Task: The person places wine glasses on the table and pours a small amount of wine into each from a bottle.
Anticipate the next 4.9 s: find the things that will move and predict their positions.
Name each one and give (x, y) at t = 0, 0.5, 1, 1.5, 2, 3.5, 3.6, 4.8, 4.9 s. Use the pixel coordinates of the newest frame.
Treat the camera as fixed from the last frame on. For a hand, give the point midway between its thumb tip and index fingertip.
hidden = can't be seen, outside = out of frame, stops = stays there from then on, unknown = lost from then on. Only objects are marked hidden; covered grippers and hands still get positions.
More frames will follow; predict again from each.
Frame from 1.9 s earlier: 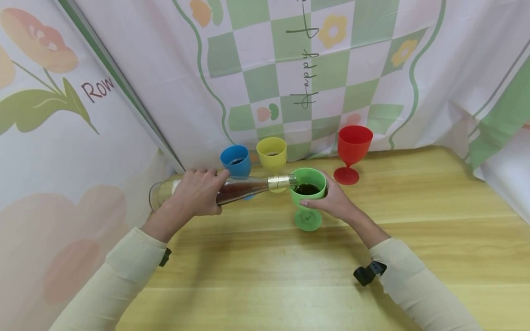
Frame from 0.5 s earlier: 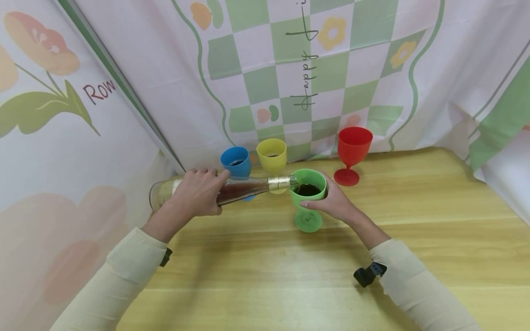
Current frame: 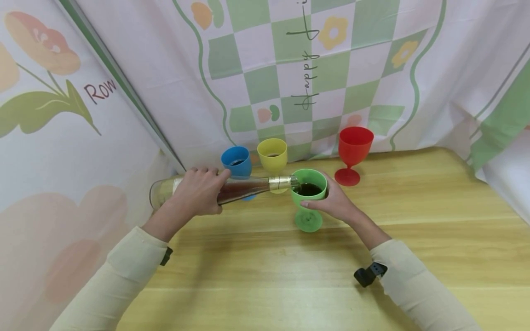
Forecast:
clear glass wine bottle: (220, 190) (223, 192) (230, 194) (234, 189) (227, 180) (221, 180) stops
green plastic goblet: (309, 198) (309, 198) (309, 197) (309, 197) (308, 197) (309, 161) stops
left hand: (232, 196) (233, 198) (240, 197) (246, 191) (244, 186) (244, 189) stops
right hand: (314, 187) (314, 188) (315, 187) (315, 188) (315, 187) (318, 147) (318, 146) (330, 136) (337, 133)

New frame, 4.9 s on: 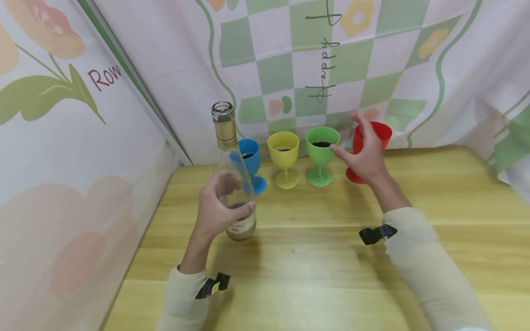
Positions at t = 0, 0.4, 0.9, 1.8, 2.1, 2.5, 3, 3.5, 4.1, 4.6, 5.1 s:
clear glass wine bottle: (234, 180) (232, 182) (229, 183) (228, 184) (228, 183) (229, 184) (229, 185) (231, 185) (235, 186) (243, 189) (249, 191)
red plastic goblet: (369, 148) (369, 148) (369, 148) (368, 150) (370, 151) (373, 150) (358, 159) (330, 186) (326, 193) stops
left hand: (257, 189) (255, 191) (253, 191) (252, 192) (252, 192) (252, 192) (252, 193) (254, 194) (257, 195) (262, 199) (266, 196)
right hand: (354, 129) (398, 122) (394, 133) (379, 136) (380, 138) (384, 137) (367, 148) (338, 176) (334, 184) stops

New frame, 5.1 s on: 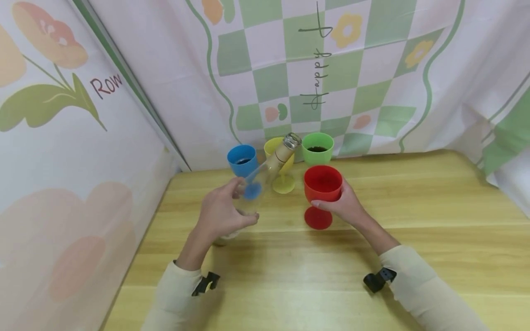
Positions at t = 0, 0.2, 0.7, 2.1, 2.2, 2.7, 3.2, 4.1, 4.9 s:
clear glass wine bottle: (248, 194) (249, 195) (247, 196) (240, 186) (239, 185) (236, 183) (235, 181) stops
left hand: (264, 199) (264, 197) (262, 196) (253, 185) (252, 185) (250, 183) stops

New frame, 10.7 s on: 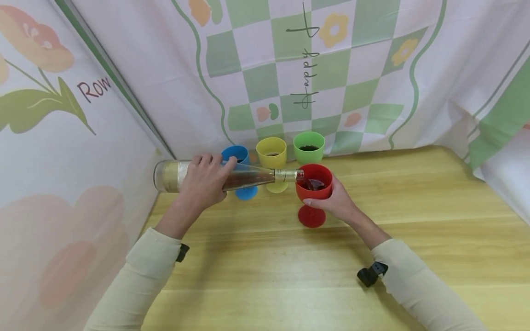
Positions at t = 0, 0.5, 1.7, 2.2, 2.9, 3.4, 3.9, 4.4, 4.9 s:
clear glass wine bottle: (224, 177) (224, 176) (223, 175) (224, 175) (229, 181) (231, 182) (233, 176) (220, 169) (204, 169)
left hand: (237, 177) (236, 176) (236, 173) (236, 173) (242, 180) (246, 181) (246, 177) (236, 173) (224, 169)

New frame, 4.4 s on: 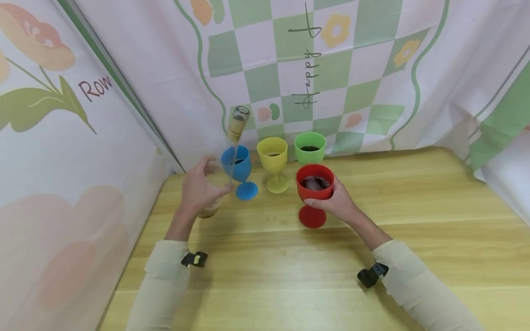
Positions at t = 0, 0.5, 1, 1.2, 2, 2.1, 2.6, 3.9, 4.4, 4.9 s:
clear glass wine bottle: (221, 169) (205, 168) (199, 172) (199, 174) (197, 179) (197, 179) stops
red plastic goblet: (315, 193) (316, 192) (317, 190) (320, 187) (348, 162) (350, 160) stops
left hand: (237, 173) (225, 169) (219, 172) (218, 172) (215, 177) (214, 177) (213, 180) (213, 181) (213, 182) (209, 179)

